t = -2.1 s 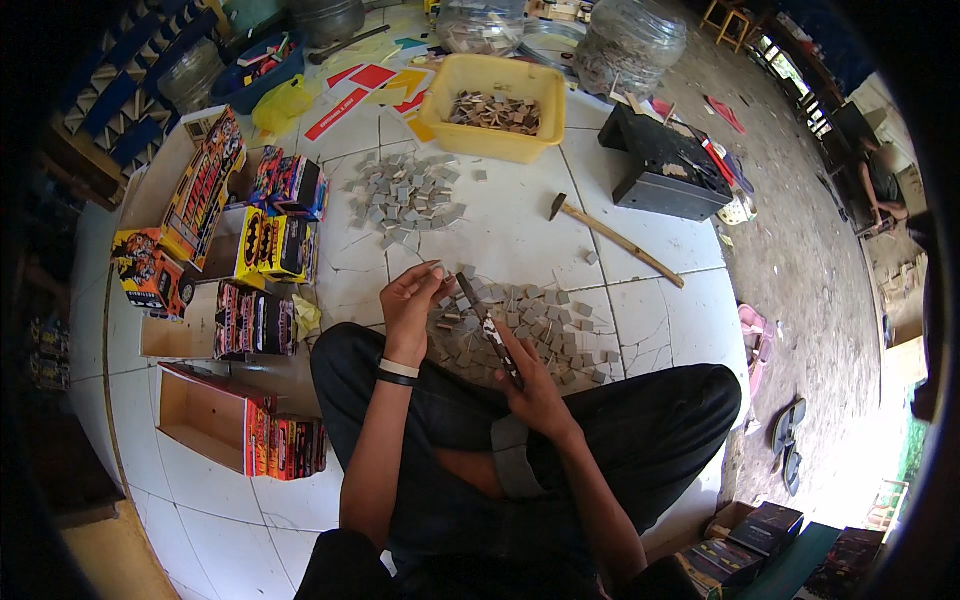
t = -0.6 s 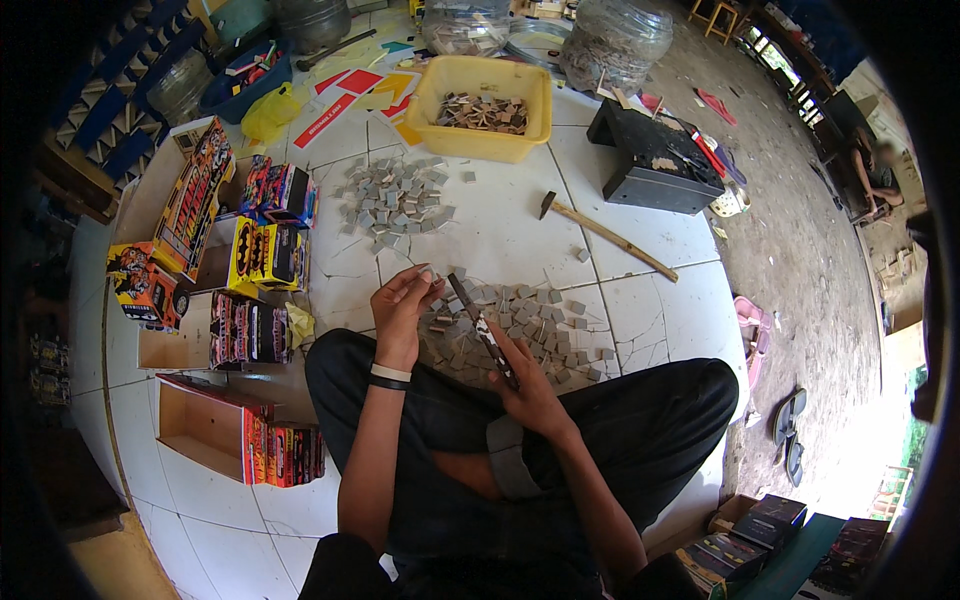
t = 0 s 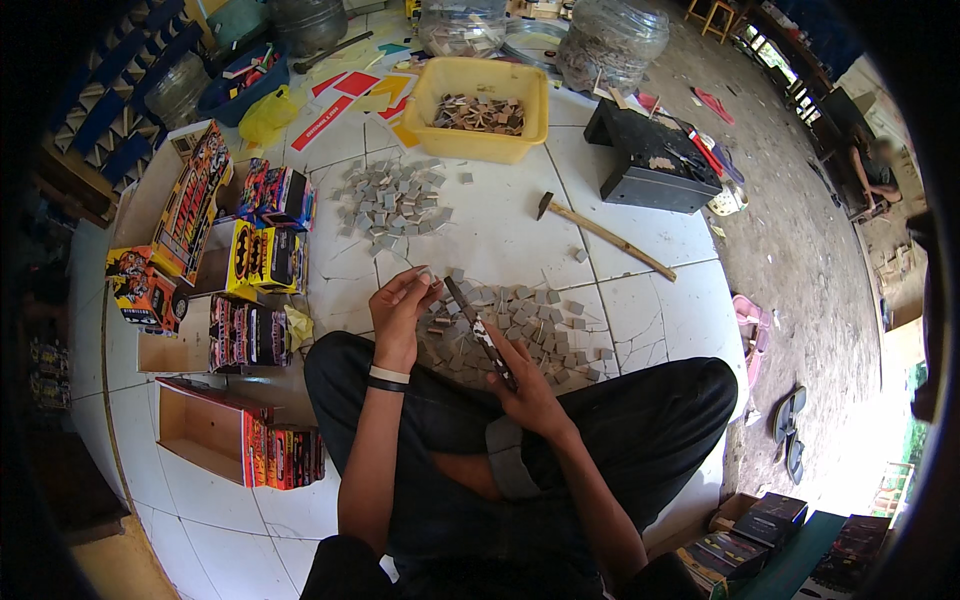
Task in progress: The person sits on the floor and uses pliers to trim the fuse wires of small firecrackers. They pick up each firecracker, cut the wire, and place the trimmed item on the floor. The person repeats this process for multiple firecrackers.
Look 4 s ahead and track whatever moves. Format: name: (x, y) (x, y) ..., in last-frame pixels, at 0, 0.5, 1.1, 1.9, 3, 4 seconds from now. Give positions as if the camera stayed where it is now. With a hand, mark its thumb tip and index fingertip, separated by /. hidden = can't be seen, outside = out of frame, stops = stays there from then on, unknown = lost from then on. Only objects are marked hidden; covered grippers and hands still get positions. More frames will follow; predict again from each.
metal pliers with worn handles: (475, 325) (471, 327) (470, 327) (466, 326) (465, 325) (451, 346)
small gray firecracker with fuse: (426, 277) (422, 279) (418, 278) (414, 279) (415, 280) (411, 298)
left hand: (424, 275)/(426, 269) (419, 274)/(421, 270) (417, 276)/(418, 270) (413, 277)/(415, 271) (413, 278)/(415, 274) (412, 298)/(424, 286)
right hand: (492, 379)/(488, 322) (484, 379)/(482, 325) (483, 379)/(482, 327) (484, 381)/(482, 324) (482, 381)/(481, 323) (477, 401)/(463, 345)

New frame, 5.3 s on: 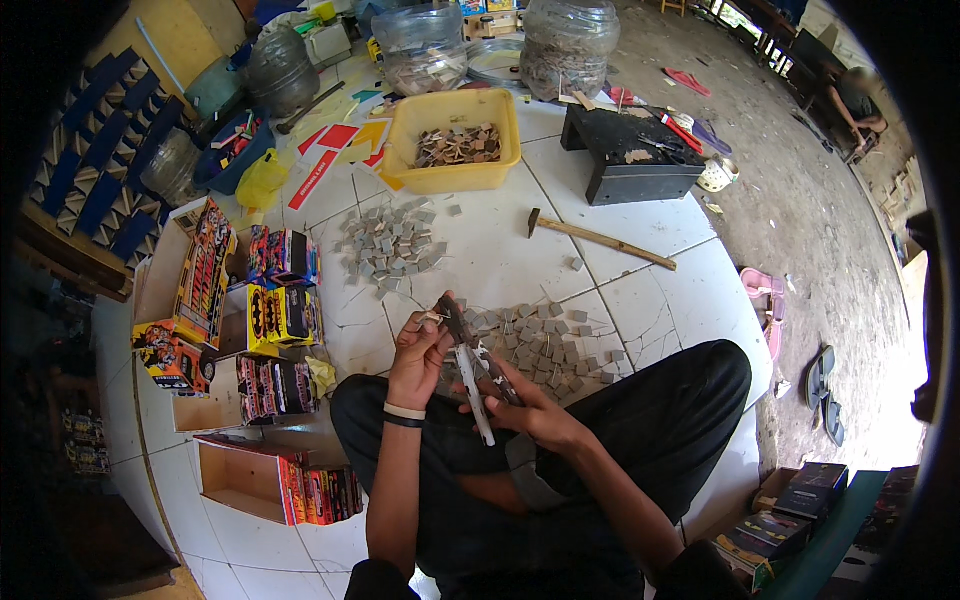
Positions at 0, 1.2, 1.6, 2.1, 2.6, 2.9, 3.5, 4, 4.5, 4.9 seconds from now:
metal pliers with worn handles: (466, 349) (466, 355) (465, 350) (465, 350) (457, 351) (460, 342) (657, 282) (609, 255) (526, 312) (505, 337)
small gray firecracker with fuse: (430, 318) (429, 323) (429, 317) (428, 317) (426, 319) (439, 306) (553, 240) stops
left hand: (430, 323)/(434, 321) (430, 328)/(431, 323) (429, 323)/(432, 318) (429, 324)/(430, 318) (424, 328)/(423, 325) (428, 310)/(432, 305) (533, 280)/(528, 260) (534, 298)/(538, 286) (462, 306)/(455, 295) (469, 308)/(467, 297)
right hand: (487, 400)/(478, 352) (489, 407)/(476, 359) (489, 403)/(476, 353) (487, 402)/(476, 353) (468, 409)/(462, 413) (459, 393)/(473, 395) (622, 314)/(645, 290) (582, 319)/(590, 290) (530, 368)/(538, 313) (521, 389)/(517, 333)

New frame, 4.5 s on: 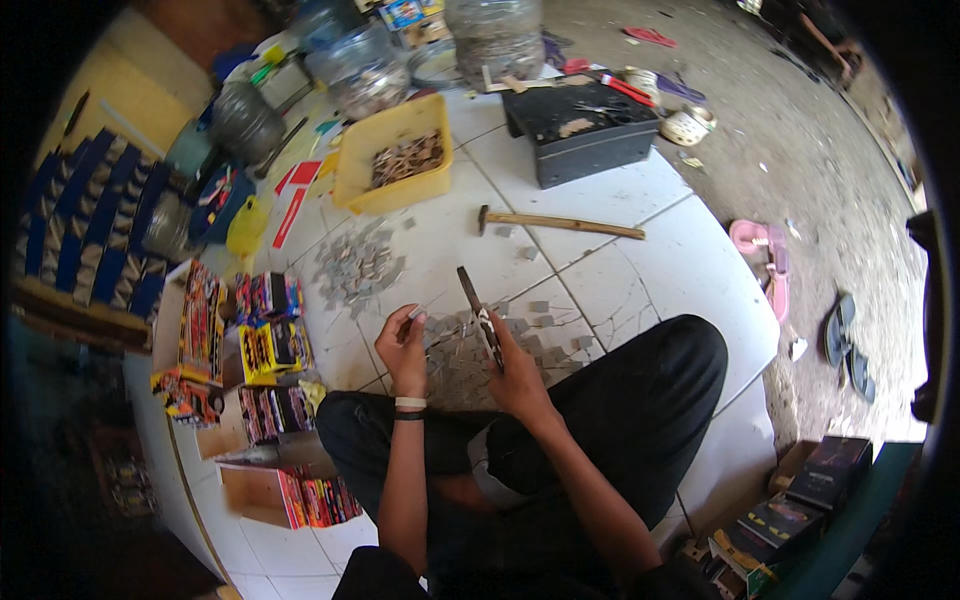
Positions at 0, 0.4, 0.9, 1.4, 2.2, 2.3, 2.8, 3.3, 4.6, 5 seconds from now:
metal pliers with worn handles: (480, 312) (466, 339) (469, 339) (467, 339) (464, 342) (463, 342) (449, 341) (462, 329) (449, 344) (439, 351)
small gray firecracker with fuse: (413, 315) (420, 314) (423, 312) (423, 312) (418, 314) (418, 313) (411, 315) (401, 314) (392, 304) (386, 311)
left hand: (423, 315)/(416, 306) (429, 316)/(425, 306) (431, 316)/(428, 304) (430, 315)/(428, 305) (428, 312)/(426, 308) (427, 312)/(425, 308) (418, 314)/(417, 304) (404, 310)/(405, 300) (397, 311)/(423, 298) (397, 319)/(417, 309)
right hand: (494, 366)/(491, 311) (490, 388)/(475, 334) (491, 385)/(478, 333) (485, 382)/(475, 333) (479, 389)/(470, 338) (477, 387)/(468, 337) (494, 388)/(459, 336) (501, 379)/(471, 325) (465, 385)/(461, 341) (461, 395)/(453, 351)

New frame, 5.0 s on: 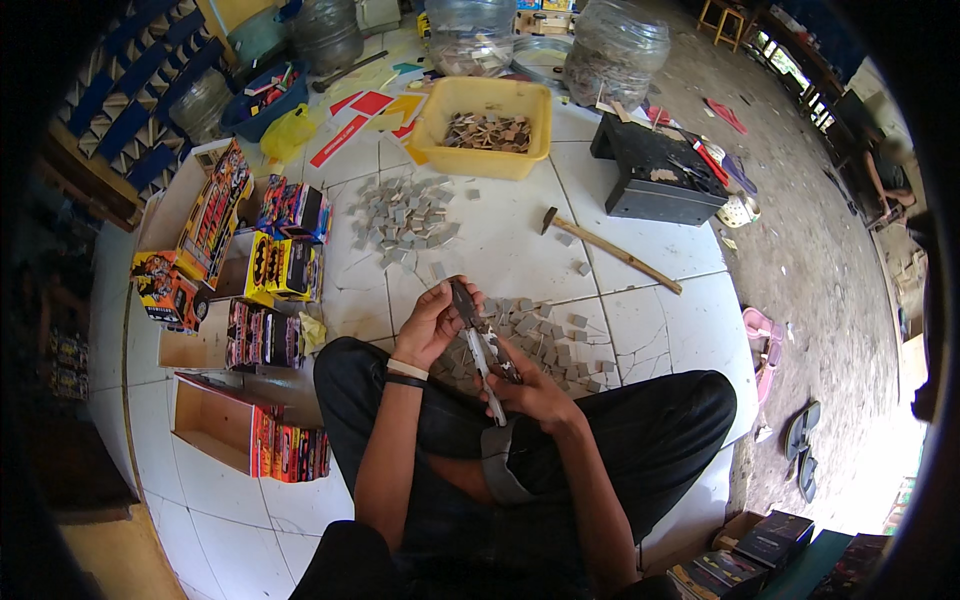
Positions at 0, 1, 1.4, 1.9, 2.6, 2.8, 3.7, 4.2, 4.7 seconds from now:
metal pliers with worn handles: (475, 330) (480, 329) (483, 318) (485, 318) (484, 320) (486, 321) (627, 324) (631, 321) (723, 334)
small gray firecracker with fuse: (439, 271) (445, 279) (460, 284) (459, 285) (463, 287) (464, 283) (560, 248) stops
left hand: (442, 284)/(463, 281) (439, 287)/(457, 274) (448, 285)/(455, 284) (460, 288)/(463, 280) (460, 287)/(463, 282) (460, 287)/(463, 281) (521, 285)/(517, 272) (525, 409)/(524, 409) (533, 371)/(556, 357)
right hand: (487, 381)/(486, 335) (504, 382)/(492, 322) (487, 370)/(491, 323) (484, 368)/(486, 327) (467, 373)/(465, 373) (461, 374)/(467, 377) (602, 330)/(597, 327) (609, 328)/(611, 322) (683, 336)/(701, 327)

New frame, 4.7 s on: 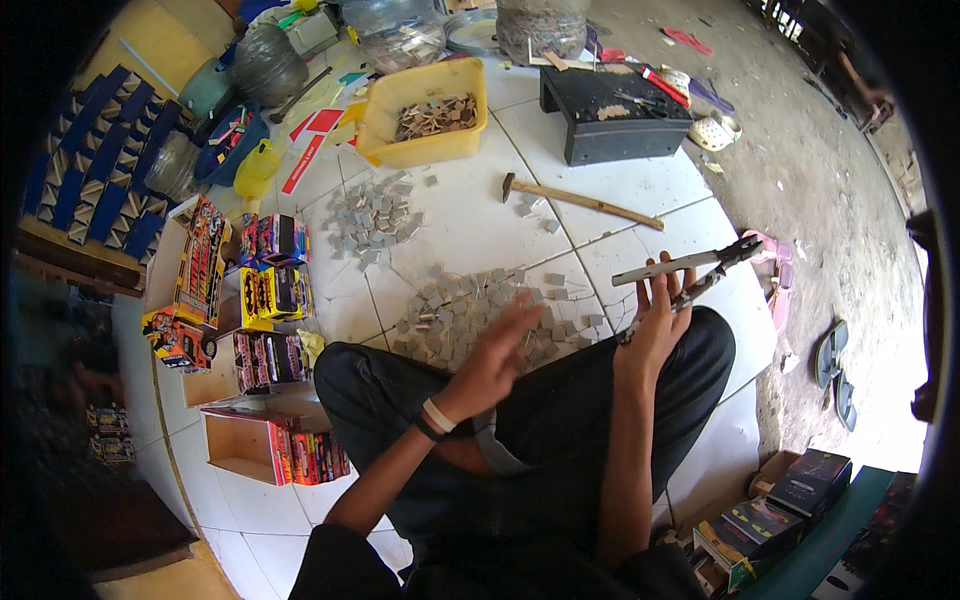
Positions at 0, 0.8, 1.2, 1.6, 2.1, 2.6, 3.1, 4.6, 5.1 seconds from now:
metal pliers with worn handles: (708, 264) (593, 346) (635, 394) (594, 402) (549, 422) (541, 422) (538, 423) (540, 417) (527, 432)
small gray firecracker with fuse: hidden hidden (486, 297) (471, 329) (489, 377) (484, 377) (482, 377) (433, 361) (449, 375)
left hand: (513, 340)/(533, 321) (494, 310)/(484, 300) (487, 302)/(483, 291) (477, 335)/(474, 319) (496, 382)/(494, 361) (487, 381)/(487, 362) (487, 381)/(486, 361) (430, 363)/(445, 372) (448, 376)/(459, 387)
right hand: (662, 274)/(685, 261) (567, 413)/(577, 368) (598, 463)/(612, 414) (573, 468)/(588, 418) (552, 486)/(557, 423) (544, 483)/(550, 419) (543, 484)/(550, 417) (545, 474)/(547, 404) (536, 485)/(535, 420)

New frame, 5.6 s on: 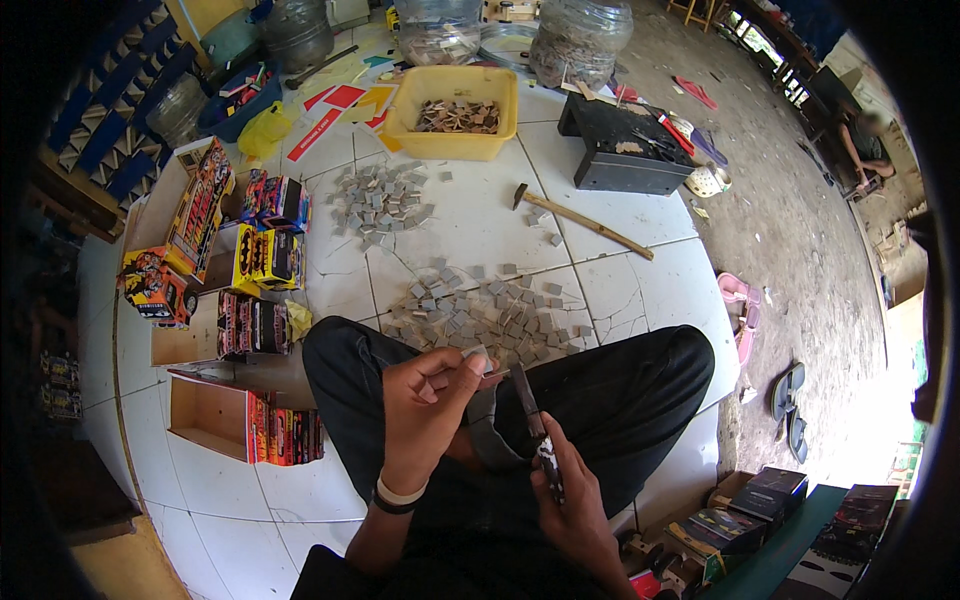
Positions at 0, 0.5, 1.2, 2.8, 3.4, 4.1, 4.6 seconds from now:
metal pliers with worn handles: (535, 424) (518, 461) (507, 459) (511, 443) (515, 435) (517, 446) (539, 436)
small gray firecracker with fuse: (475, 358) (482, 392) (458, 392) (478, 380) (481, 391) (486, 399) (506, 392)
left hand: (477, 362)/(488, 365) (484, 408)/(511, 394) (466, 407)/(478, 385) (464, 386)/(477, 369) (474, 398)/(482, 374) (480, 405)/(489, 387) (506, 394)/(516, 377)
right hand: (536, 477)/(545, 413) (527, 522)/(509, 454) (523, 523)/(504, 452) (509, 507)/(511, 442) (514, 501)/(508, 440) (483, 517)/(477, 500) (500, 494)/(514, 483)

